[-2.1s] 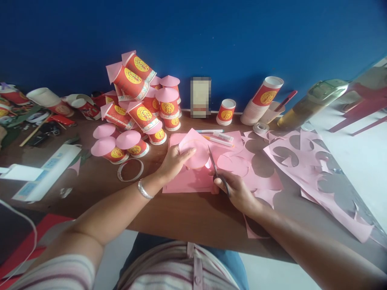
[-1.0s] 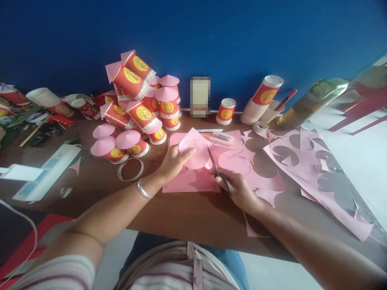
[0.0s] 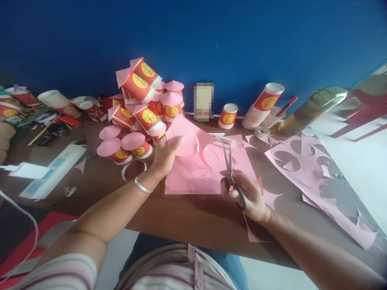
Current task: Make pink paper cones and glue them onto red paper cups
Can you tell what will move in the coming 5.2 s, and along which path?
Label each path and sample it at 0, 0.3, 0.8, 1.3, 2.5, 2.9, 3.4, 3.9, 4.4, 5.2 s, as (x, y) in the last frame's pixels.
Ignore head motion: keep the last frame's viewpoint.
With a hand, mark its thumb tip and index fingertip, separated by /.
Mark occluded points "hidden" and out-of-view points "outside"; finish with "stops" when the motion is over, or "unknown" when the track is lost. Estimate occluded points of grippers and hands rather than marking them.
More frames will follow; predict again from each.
black-handled scissors: (230, 176) (218, 179) (217, 178) (217, 177) stops
pink paper circle: (184, 141) (192, 152) (192, 152) (195, 157) (199, 161) (198, 161) (197, 160) (196, 160) (195, 159) (196, 153)
pink offcut sheet with round holes: (221, 159) (225, 163) (226, 163) (228, 163) (231, 163) stops
left hand: (186, 137)/(184, 134) (195, 145)/(194, 143) (195, 145)/(194, 146) (199, 151)/(198, 153) (203, 156)/(197, 161) (203, 156)/(197, 161) (203, 155)/(200, 158) (202, 153)/(193, 158) (201, 152)/(191, 157) (197, 150)/(195, 153)
right hand: (228, 192)/(221, 178) (216, 192)/(212, 184) (216, 186)/(211, 184) (217, 183)/(209, 182) (217, 181)/(212, 181) (217, 181)/(213, 182) (216, 181)/(212, 183) (216, 181)/(212, 184) (216, 181)/(212, 183) (218, 179)/(212, 181)

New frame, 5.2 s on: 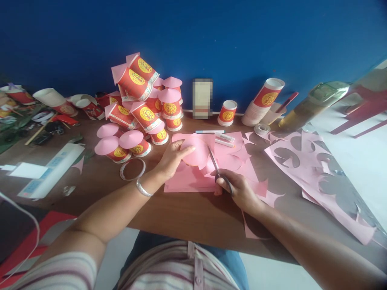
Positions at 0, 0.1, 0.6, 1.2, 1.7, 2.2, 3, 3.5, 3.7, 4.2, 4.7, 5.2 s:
left hand: (196, 147)/(194, 151) (197, 148)/(192, 152) (201, 153)/(194, 158) (202, 156)/(197, 160) (202, 154)/(195, 159) (201, 153)/(197, 157) (199, 151)/(197, 154) (198, 149)/(194, 152) (198, 148)/(196, 150) (202, 153)/(197, 156) (201, 151)/(199, 154) (199, 149)/(197, 152)
right hand: (217, 177)/(212, 178) (217, 177)/(212, 178) (217, 177)/(214, 180) (216, 177)/(214, 179) (217, 177)/(216, 183) (217, 177)/(216, 185) (217, 177)/(215, 183) (217, 176)/(215, 184) (216, 177)/(213, 182) (215, 178)/(213, 180) (216, 178)/(214, 183) (216, 178)/(214, 183)

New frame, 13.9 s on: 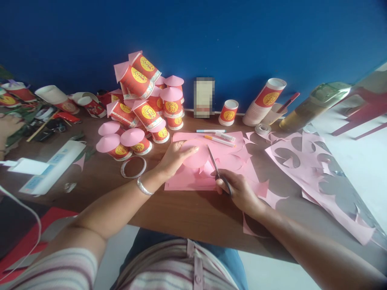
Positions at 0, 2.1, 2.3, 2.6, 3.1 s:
black-handled scissors: (217, 171) hidden (234, 185) (242, 186) (289, 160)
pink paper circle: (195, 152) hidden (183, 142) stops
pink offcut sheet with round holes: (235, 161) hidden (283, 162) (283, 162) (287, 158)
long pink scrap sheet with round holes: (310, 176) (310, 176) (310, 176) (310, 176) (318, 193)
pointed pink paper scrap: (270, 200) (270, 200) (255, 210) (262, 206) (298, 191)

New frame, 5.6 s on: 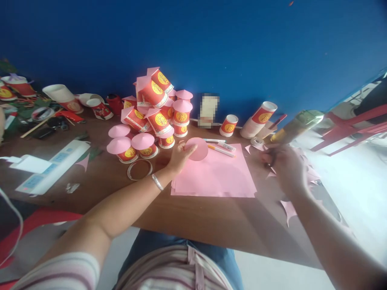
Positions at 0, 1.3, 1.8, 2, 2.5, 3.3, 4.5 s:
black-handled scissors: (270, 159) (219, 150) (226, 146) (221, 149) (216, 154) (209, 158) (210, 158)
pink paper circle: (197, 149) (203, 151) (206, 152) (202, 147) (202, 155) (194, 146) (194, 148)
left hand: (199, 145)/(196, 147) (200, 149)/(196, 152) (205, 156)/(201, 158) (201, 151)/(197, 156) (206, 154)/(204, 156) (197, 144)/(195, 145) (198, 145)/(197, 144)
right hand: (255, 153)/(258, 148) (210, 159)/(215, 155) (217, 153)/(219, 147) (213, 157)/(215, 151) (209, 162)/(212, 156) (206, 164)/(205, 162) (206, 163)/(206, 164)

